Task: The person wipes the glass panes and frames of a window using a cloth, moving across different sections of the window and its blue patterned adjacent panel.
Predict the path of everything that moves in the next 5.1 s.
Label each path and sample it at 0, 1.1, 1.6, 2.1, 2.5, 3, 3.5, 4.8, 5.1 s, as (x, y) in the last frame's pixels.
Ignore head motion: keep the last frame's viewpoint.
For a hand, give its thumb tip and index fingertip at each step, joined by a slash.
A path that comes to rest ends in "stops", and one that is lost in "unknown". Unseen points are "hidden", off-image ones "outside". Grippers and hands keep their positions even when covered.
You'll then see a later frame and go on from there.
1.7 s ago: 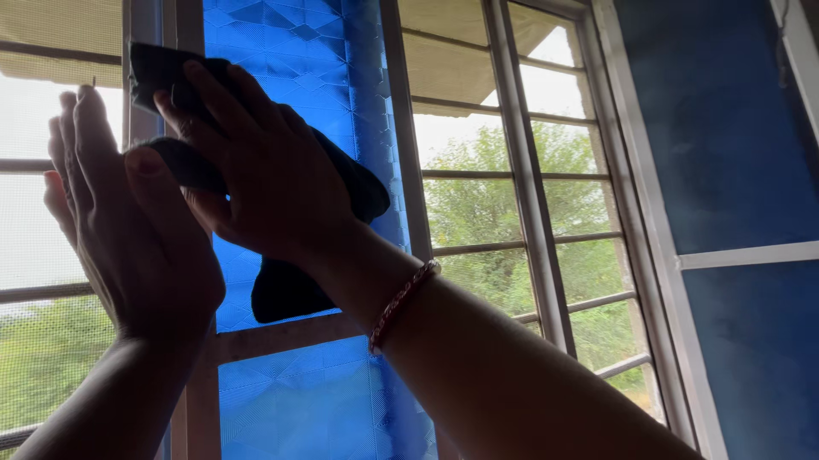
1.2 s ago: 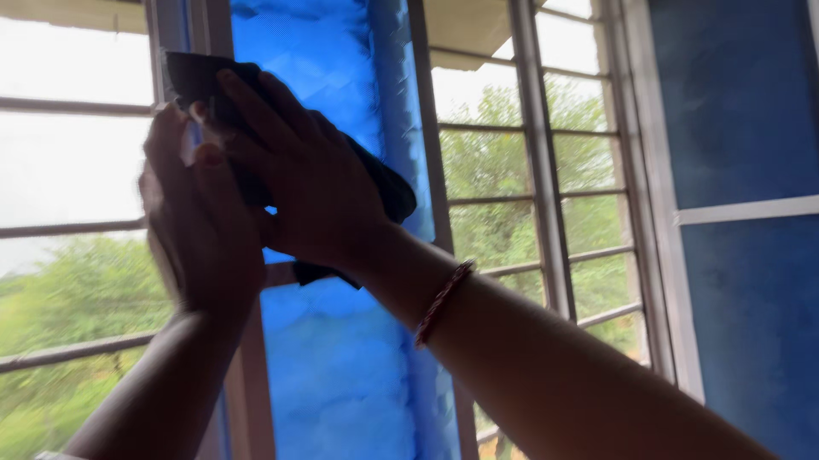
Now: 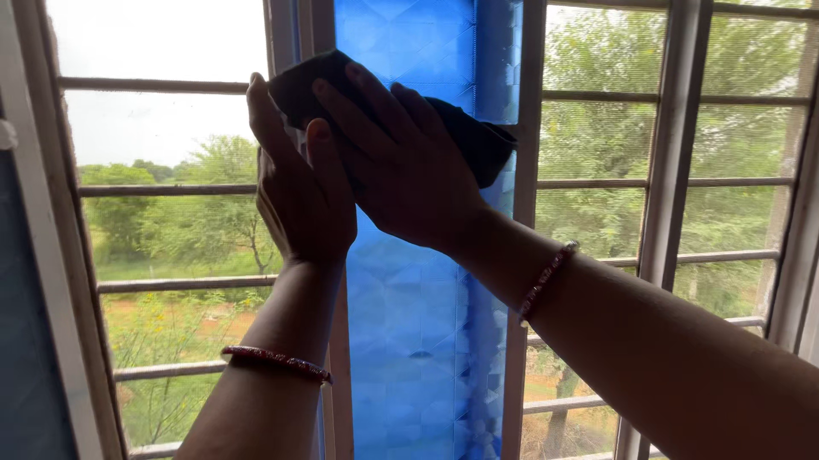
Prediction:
dark green cloth: (390, 128) (425, 250) (432, 284) (430, 307) (427, 365) (397, 438) (504, 276) (395, 372) outside
blue patterned glass window shutter: (422, 217) (423, 292) (424, 305) (427, 321) (428, 334) (413, 347) (417, 349) (443, 362) (444, 393)
left hand: (318, 123)/(250, 84) (310, 182)/(284, 144) (316, 207)/(288, 171) (326, 208)/(298, 173) (327, 215)/(299, 184) (316, 218)/(292, 188) (315, 218)/(297, 190) (264, 384)/(297, 349) (287, 412)/(310, 376)
right hand: (337, 156)/(315, 113) (385, 301)/(354, 259) (411, 315)/(375, 277) (402, 341)/(377, 299) (393, 400)/(365, 364) outside/(324, 459) (470, 279)/(443, 250) (355, 409)/(330, 376) outside

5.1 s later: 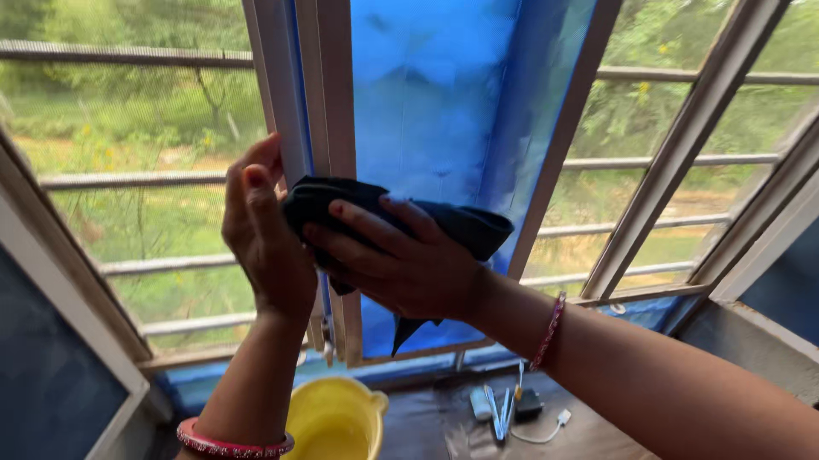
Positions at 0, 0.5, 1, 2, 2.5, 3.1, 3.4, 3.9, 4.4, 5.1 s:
dark green cloth: (394, 236) (427, 253) (439, 265) (503, 261) (547, 283) (449, 291) (437, 298) (378, 365) (399, 304) (404, 257)
blue patterned glass window shutter: (442, 160) (435, 219) (414, 250) (456, 210) (459, 226) (445, 260) (431, 271) (403, 279) (421, 282) (427, 261)
left hand: (250, 174)/(277, 142) (284, 242)/(276, 203) (320, 279)/(267, 241) (371, 290)/(310, 252) (377, 287)/(331, 238) (366, 316)/(335, 274) (343, 338)/(313, 298) (294, 361)/(293, 330) (312, 352)/(310, 335) (319, 360)/(323, 351)
right hand: (348, 266)/(307, 243) (388, 272)/(355, 246) (424, 289)/(392, 269) (493, 285)/(492, 234) (535, 290)/(566, 245) (428, 326)/(417, 289) (423, 326)/(399, 298) (378, 388)/(343, 373) (407, 329)/(369, 306) (411, 293)/(372, 248)

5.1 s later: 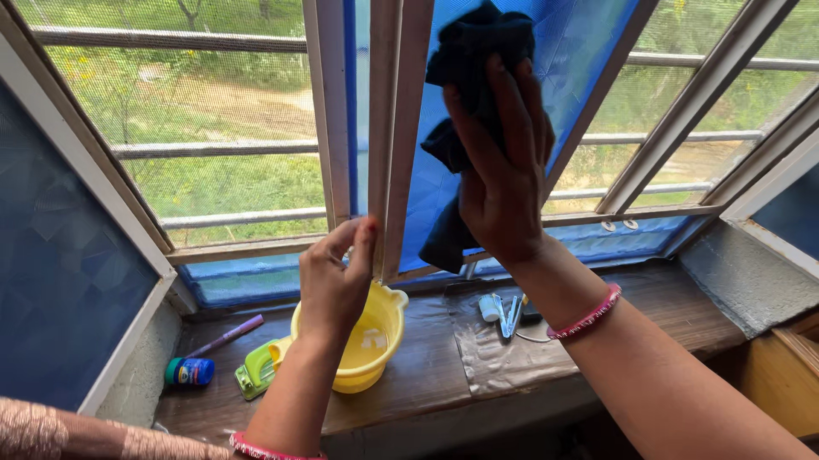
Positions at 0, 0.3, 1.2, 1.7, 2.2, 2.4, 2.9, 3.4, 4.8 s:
dark green cloth: (476, 109) (479, 120) (634, 241) (773, 92) outside outside outside outside hidden
blue patterned glass window shutter: (493, 121) (512, 138) (556, 139) (551, 110) outside outside outside outside outside
blue patterned glass window shutter: (340, 121) (403, 127) (636, 133) hidden hidden hidden hidden hidden hidden
left hand: (370, 222)/(370, 219) (402, 170)/(427, 191) (566, 217)/(580, 236) (602, 210)/(610, 191) (642, 13)/outside outside outside outside unknown
right hand: (475, 152)/(446, 94) (482, 145)/(461, 90) (615, 264)/(625, 208) (751, 127)/outside outside outside unknown

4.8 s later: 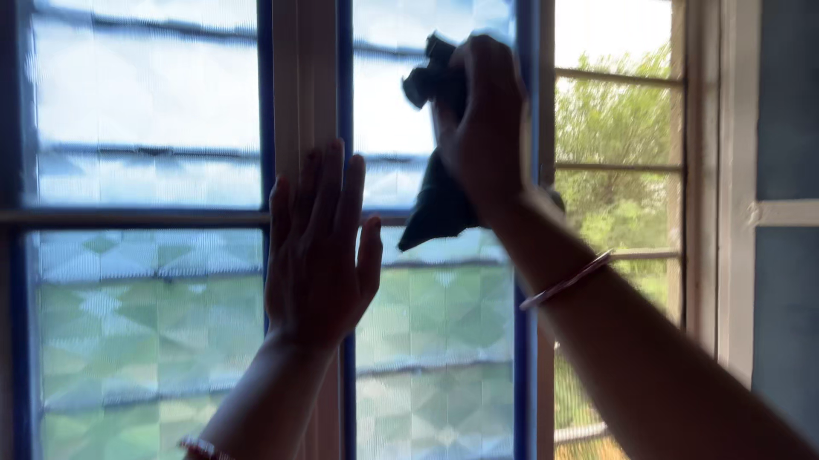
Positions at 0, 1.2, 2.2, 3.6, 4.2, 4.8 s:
dark green cloth: (444, 141) outside outside (374, 163) (377, 260) (336, 355)
blue patterned glass window shutter: (435, 236) (430, 138) stops
left hand: (375, 220)/(353, 154) (329, 112)/(299, 48) (384, 38)/outside (331, 191)/(318, 144) (314, 306)/(299, 253) (268, 396)/(256, 343)
right hand: (425, 92)/(444, 64) outside outside (349, 214)/(353, 151) (363, 304)/(353, 261) (331, 414)/(316, 366)

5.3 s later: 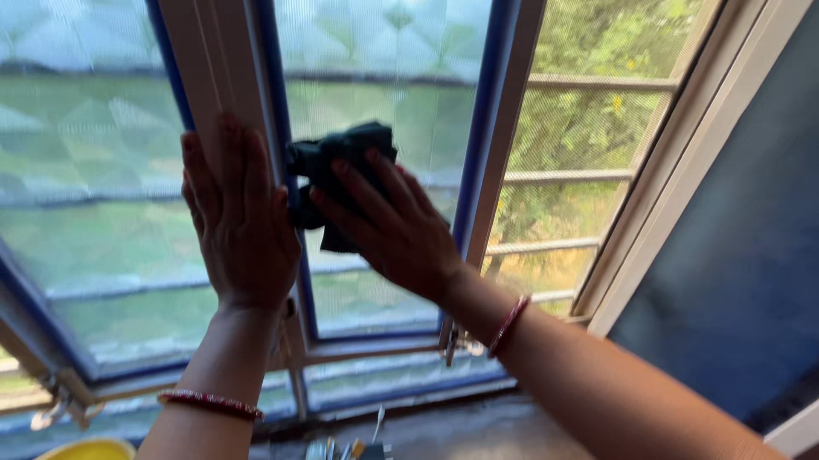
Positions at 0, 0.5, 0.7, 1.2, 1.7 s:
dark green cloth: (339, 176) (406, 198) (359, 242) (352, 306) (335, 256)
left hand: (276, 186)/(253, 129) (311, 271)/(291, 225) (314, 304)/(293, 266) (304, 316)/(289, 282) (265, 343)/(250, 306)
right hand: (348, 224)/(314, 192) (385, 237)/(380, 201) (361, 284)/(338, 252) (381, 334)/(341, 323) (359, 292)/(321, 280)

